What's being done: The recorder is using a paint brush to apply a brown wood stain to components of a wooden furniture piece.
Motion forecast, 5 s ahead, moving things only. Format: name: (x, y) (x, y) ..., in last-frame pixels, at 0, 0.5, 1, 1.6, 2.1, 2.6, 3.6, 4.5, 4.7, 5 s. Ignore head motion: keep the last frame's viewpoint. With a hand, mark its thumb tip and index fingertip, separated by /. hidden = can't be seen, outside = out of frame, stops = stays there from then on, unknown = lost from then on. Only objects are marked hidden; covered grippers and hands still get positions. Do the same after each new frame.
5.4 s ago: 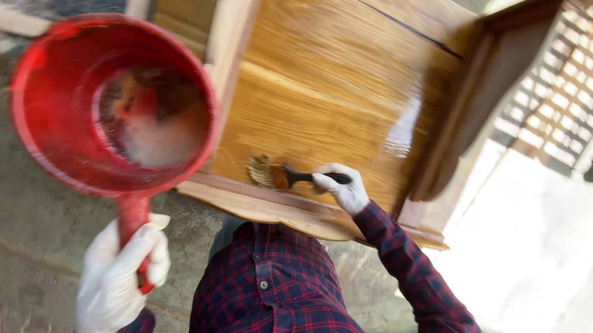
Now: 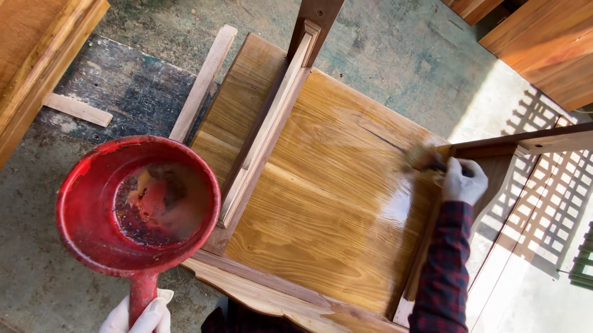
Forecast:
red plastic dipper with handle: (139, 211) (143, 189) (136, 187) (149, 177) (157, 186) (206, 220) (198, 280) (176, 289) (177, 294) (160, 305)
black-handled paint brush: (434, 163) (315, 138) (405, 214) (432, 251) (374, 289) (402, 265) (307, 246) (320, 261) (276, 236) (342, 279)
left hand: (160, 311)/(163, 297) (148, 291)/(157, 281) (132, 285)/(142, 275) (132, 281)/(142, 271) (143, 295)/(150, 283) (215, 318)/(220, 307) outside outside outside outside
right hand: (454, 157)/(450, 161) (329, 137)/(327, 139) (407, 210)/(409, 217) (439, 252)/(436, 254) (387, 286)/(385, 290) (393, 247)/(394, 249) (306, 235)/(308, 236) (319, 251)/(321, 251) (292, 224)/(290, 226) (338, 271)/(340, 275)

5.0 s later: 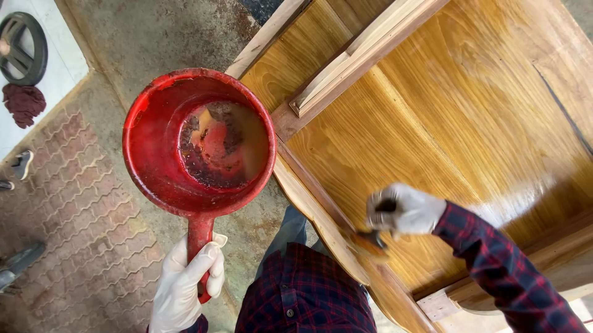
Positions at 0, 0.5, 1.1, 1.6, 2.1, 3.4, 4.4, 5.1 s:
red plastic dipper with handle: (199, 150) (204, 142) (218, 139) (212, 143) (203, 145) (274, 162) hidden hidden
black-handled paint brush: (374, 234) (329, 138) (367, 203) (400, 249) (319, 160) (434, 266) (481, 303) outside
left hand: (213, 248)/(220, 240) (216, 244)/(223, 235) (222, 244)/(229, 237) (220, 244)/(226, 236) (214, 246)/(220, 238) (253, 255)/(260, 247) unknown
right hand: (374, 224)/(374, 229) (352, 135)/(350, 134) (371, 195)/(368, 194) (409, 252)/(403, 250) (345, 172)/(339, 169) (419, 255)/(426, 256) (495, 312)/(489, 311) outside

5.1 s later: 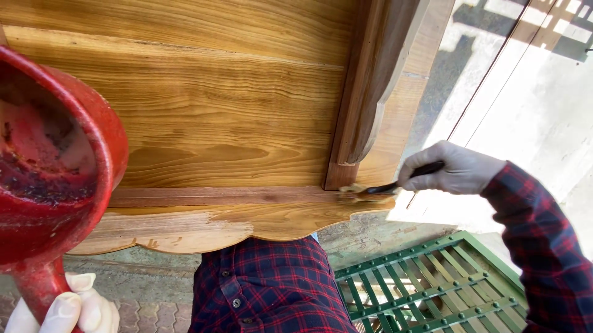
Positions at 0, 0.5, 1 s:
black-handled paint brush: (385, 189) (261, 212) outside
right hand: (402, 189)/(396, 185) (243, 216)/(249, 211) outside

